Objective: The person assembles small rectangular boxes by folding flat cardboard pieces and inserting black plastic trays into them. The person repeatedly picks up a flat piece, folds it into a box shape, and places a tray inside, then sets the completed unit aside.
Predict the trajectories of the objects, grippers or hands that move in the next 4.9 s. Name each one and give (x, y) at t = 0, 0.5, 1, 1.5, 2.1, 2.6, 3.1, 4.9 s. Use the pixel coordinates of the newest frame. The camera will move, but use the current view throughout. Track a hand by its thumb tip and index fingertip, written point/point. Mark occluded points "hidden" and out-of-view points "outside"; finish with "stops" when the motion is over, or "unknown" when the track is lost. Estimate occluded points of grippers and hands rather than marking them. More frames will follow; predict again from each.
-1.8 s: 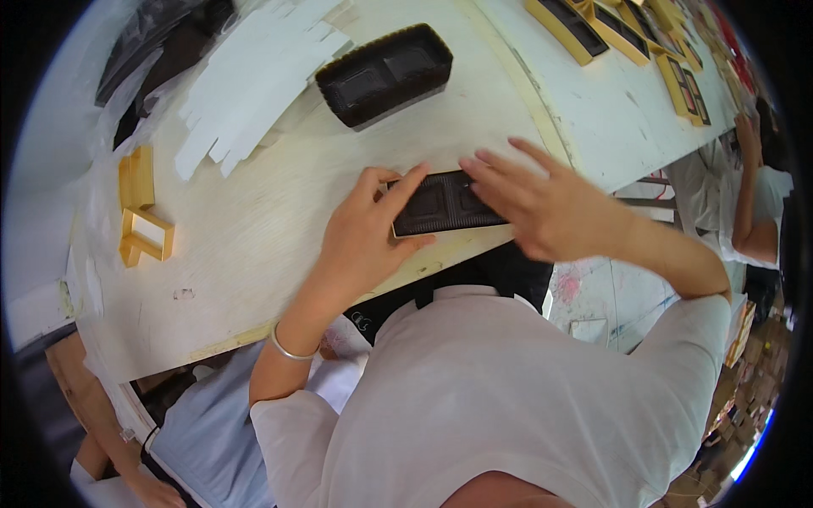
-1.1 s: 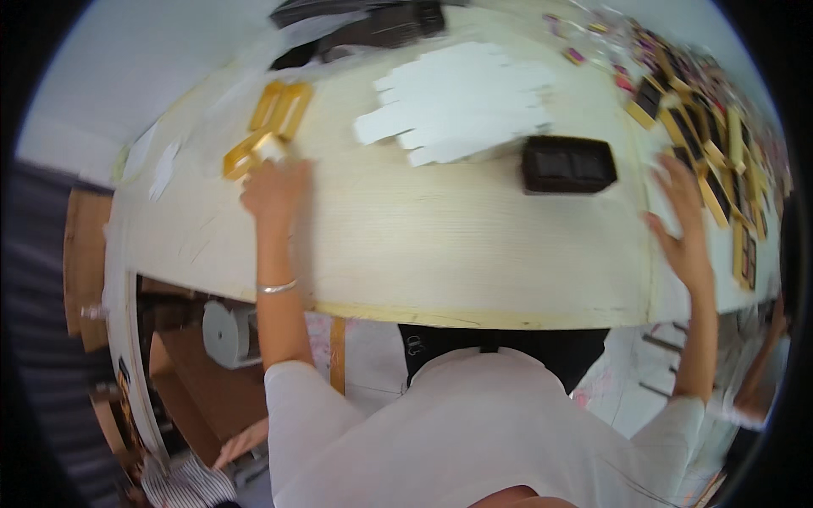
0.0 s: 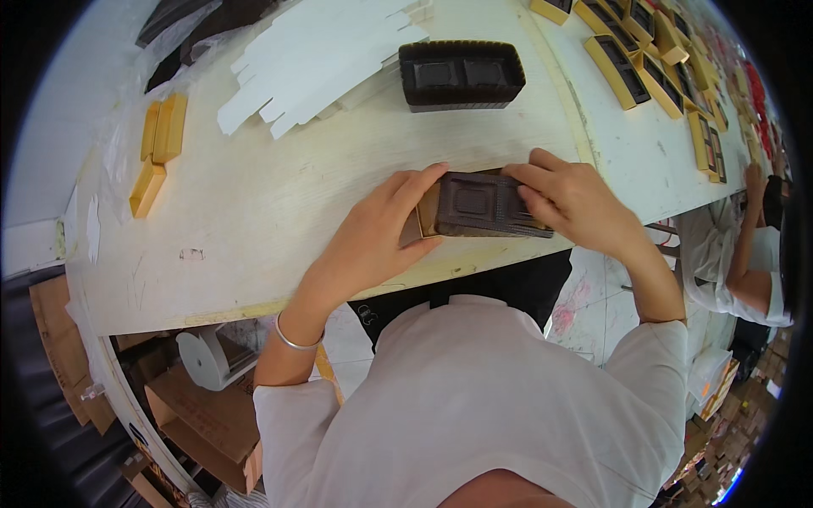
gold cardboard box: (473, 207) (466, 214) (465, 218) (722, 126) hidden hidden hidden hidden
black plastic tray: (493, 204) (469, 210) (465, 215) (724, 124) hidden hidden hidden hidden
gold cardboard box: (170, 127) (170, 127) (170, 127) (170, 127) (289, 234) (474, 222) (498, 203) hidden
black plastic tray: hidden hidden hidden hidden (464, 67) (529, 213) (502, 198) hidden
left hand: (435, 243)/(443, 164) (423, 242)/(440, 175) (418, 241)/(444, 183) (196, 139)/(165, 130) (280, 283)/(269, 273) (442, 252)/(457, 175) (461, 240)/(471, 178) (374, 271)/(345, 197)
right hand: (525, 193)/(511, 177) (524, 220)/(503, 179) (509, 279)/(493, 203) (697, 120)/(703, 87) (507, 86)/(511, 75) (535, 156)/(548, 150) (524, 190)/(522, 154) (559, 107)/(565, 89)

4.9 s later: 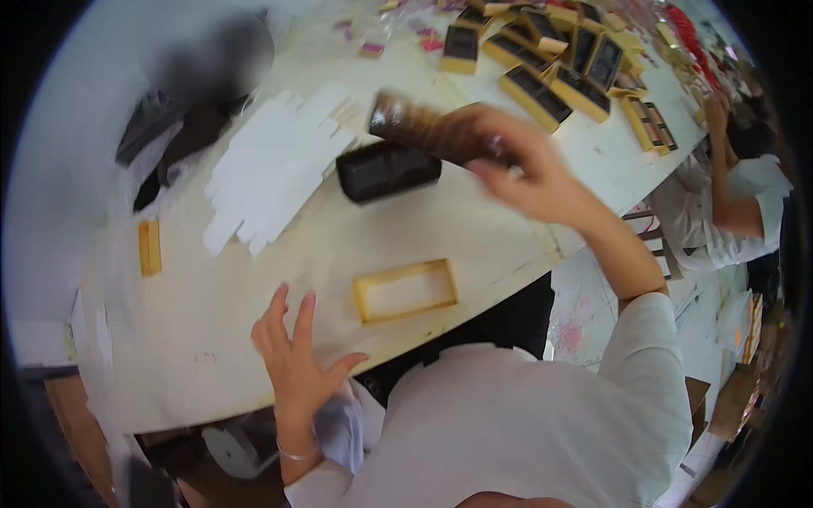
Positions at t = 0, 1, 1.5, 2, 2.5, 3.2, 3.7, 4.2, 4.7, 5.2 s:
gold cardboard box: (405, 291) (468, 283) (455, 285) (455, 288) hidden hidden hidden hidden hidden hidden
black plastic tray: (438, 132) (483, 275) (456, 281) (455, 283) hidden hidden hidden hidden hidden hidden
gold cardboard box: (150, 248) (150, 248) (150, 248) (150, 248) (155, 245) (173, 230) (359, 311) (391, 292) (407, 290) (430, 299)
black plastic tray: hidden hidden hidden hidden (388, 159) (504, 140) (486, 236) (448, 239) (403, 285) (428, 295)
left hand: (360, 347)/(319, 294) (452, 313)/(428, 250) (441, 316)/(426, 260) (447, 319)/(428, 252) (171, 260)/(159, 250) (194, 246)/(184, 231) (390, 330)/(357, 302) (393, 318)/(367, 259) (404, 307)/(386, 251) (418, 331)/(410, 260)
right hand: (468, 172)/(469, 153) (490, 243)/(495, 239) (521, 269)/(486, 260) (504, 297)/(473, 274) (439, 170)/(418, 149) (522, 168)/(513, 155) (501, 206)/(497, 208) (475, 272)/(450, 244) (426, 317)/(414, 289) (490, 300)/(470, 289)

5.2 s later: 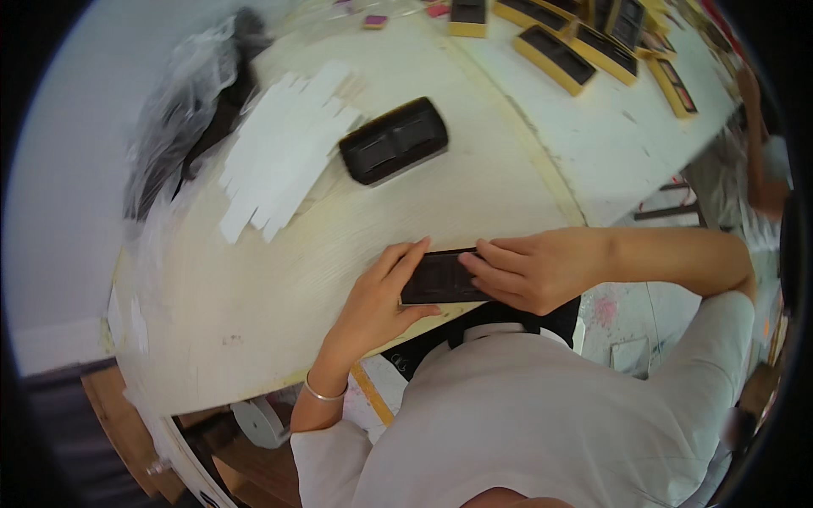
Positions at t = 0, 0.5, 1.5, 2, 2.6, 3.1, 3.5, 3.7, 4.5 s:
gold cardboard box: hidden hidden (408, 245) (431, 264) (442, 249) (449, 267) (449, 275) (447, 272) (455, 254)
left hand: (439, 311)/(429, 239) (446, 315)/(433, 239) (430, 306)/(431, 298) (446, 324)/(438, 297) (445, 293)/(416, 250) (424, 239)/(432, 211) (432, 251)/(442, 229) (431, 251)/(444, 228) (454, 315)/(455, 293)
right hand: (512, 281)/(490, 269) (510, 299)/(483, 277) (485, 279)/(459, 231) (489, 297)/(470, 280) (461, 332)/(453, 311) (494, 280)/(478, 269) (482, 308)/(474, 297) (468, 285)/(466, 279) (493, 289)/(498, 285)

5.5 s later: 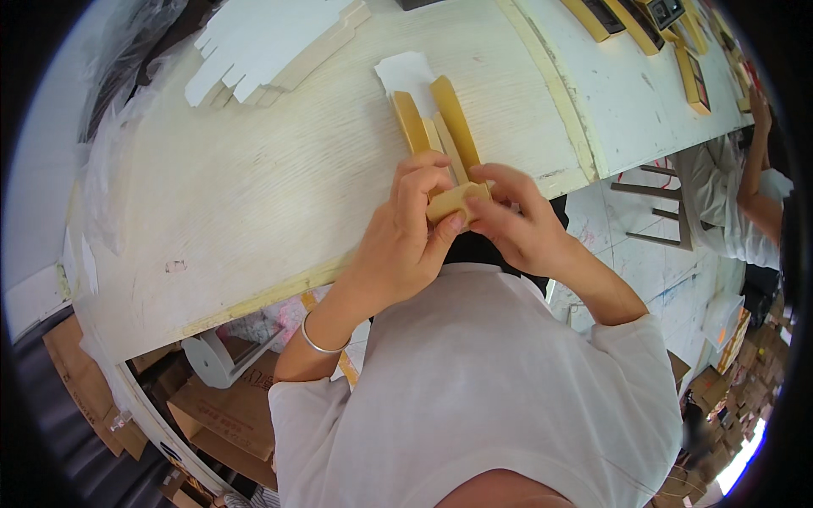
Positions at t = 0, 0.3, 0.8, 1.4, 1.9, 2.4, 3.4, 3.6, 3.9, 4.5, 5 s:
gold cardboard box: (438, 152) (439, 149) (434, 140) (429, 169) (418, 151) (423, 146) (427, 144) (444, 176) (437, 153) (444, 153) (451, 163)
black plastic tray: hidden hidden hidden hidden hidden hidden hidden hidden outside (497, 46) (450, 159)
left hand: (460, 213)/(446, 184) (459, 226)/(449, 217) (427, 205)/(419, 178) (417, 232)/(411, 211) (438, 211)/(436, 204) (430, 200)/(424, 171) (436, 229)/(434, 213) (423, 209)/(447, 122) (420, 196)/(414, 120) (417, 203)/(387, 124) (420, 204)/(404, 128)
right hand: (474, 218)/(469, 201) (478, 226)/(469, 206) (495, 193)/(495, 181) (481, 220)/(470, 200) (499, 223)/(453, 201) (462, 203)/(460, 174) (484, 212)/(469, 207) (518, 194)/(493, 195) outside (524, 33)/(499, 9) (444, 139)/(422, 119)

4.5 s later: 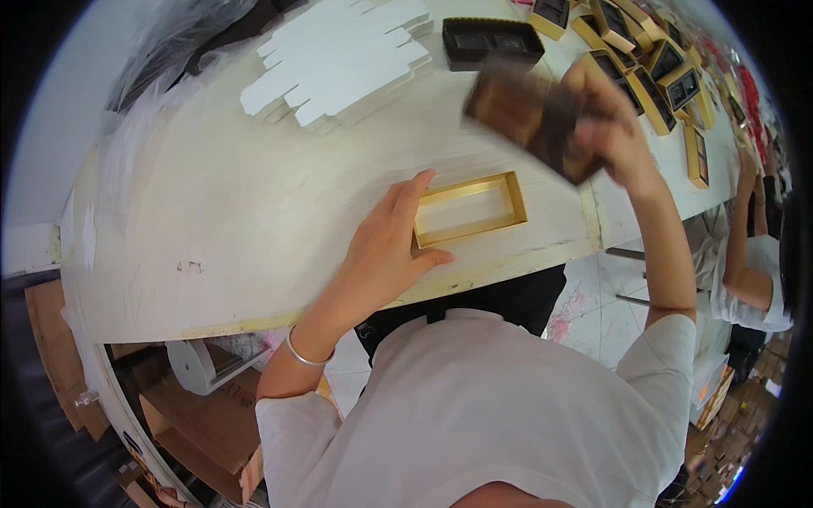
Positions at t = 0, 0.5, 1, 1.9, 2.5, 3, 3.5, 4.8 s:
gold cardboard box: (469, 210) (475, 219) (461, 220) (568, 146) (652, 102) stops
black plastic tray: (533, 121) (474, 216) (462, 215) (565, 140) (660, 95) stops
gold cardboard box: hidden hidden hidden (331, 50) (344, 31) (335, 62) (467, 218) (486, 242)
left hand: (444, 254)/(431, 177) (448, 254)/(447, 185) (431, 253)/(443, 188) (405, 177)/(380, 105) (291, 102)/(297, 92) (320, 130)/(315, 125) (470, 270)/(466, 248) (450, 210)/(474, 186)
right hand: (569, 124)/(552, 98) (481, 201)/(465, 180) (529, 217)/(505, 194) (599, 185)/(590, 152) (534, 173)/(530, 126) (496, 203)/(489, 153) (516, 264)/(508, 236) (534, 283)/(530, 261)

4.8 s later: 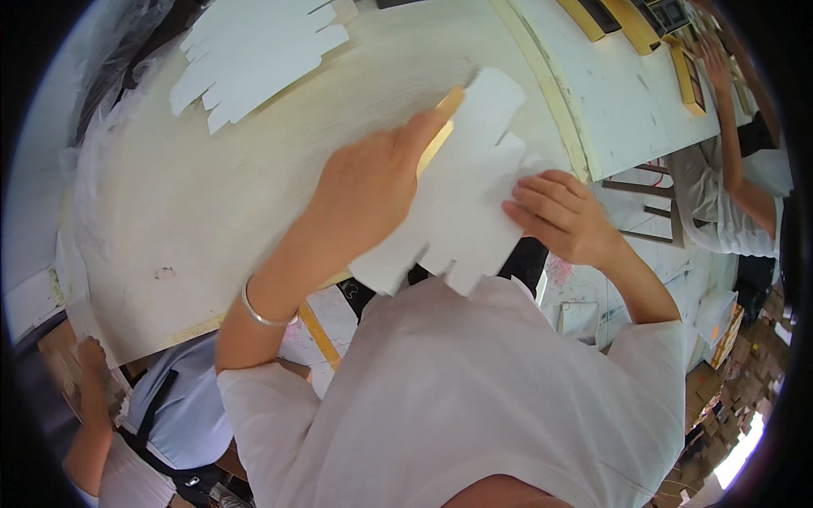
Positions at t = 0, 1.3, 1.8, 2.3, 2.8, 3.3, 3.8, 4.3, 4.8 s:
gold cardboard box: (451, 188) (440, 164) (447, 151) (433, 145) (436, 140) (453, 140) (412, 157) (411, 136) (412, 155)
left hand: (404, 158)/(427, 127) (412, 167)/(429, 147) (431, 215)/(441, 195) (460, 219)/(453, 199) (451, 197)/(443, 174) (409, 203)/(422, 186) (383, 198)/(394, 178) (426, 207)/(422, 183) (438, 221)/(427, 215)
right hand: (519, 229)/(510, 204) (459, 227)/(467, 201) (475, 213)/(479, 190) (481, 222)/(465, 207) (473, 213)/(470, 197) (496, 167)/(489, 150) (485, 206)/(460, 185) (446, 193)/(459, 182) (469, 224)/(444, 217)

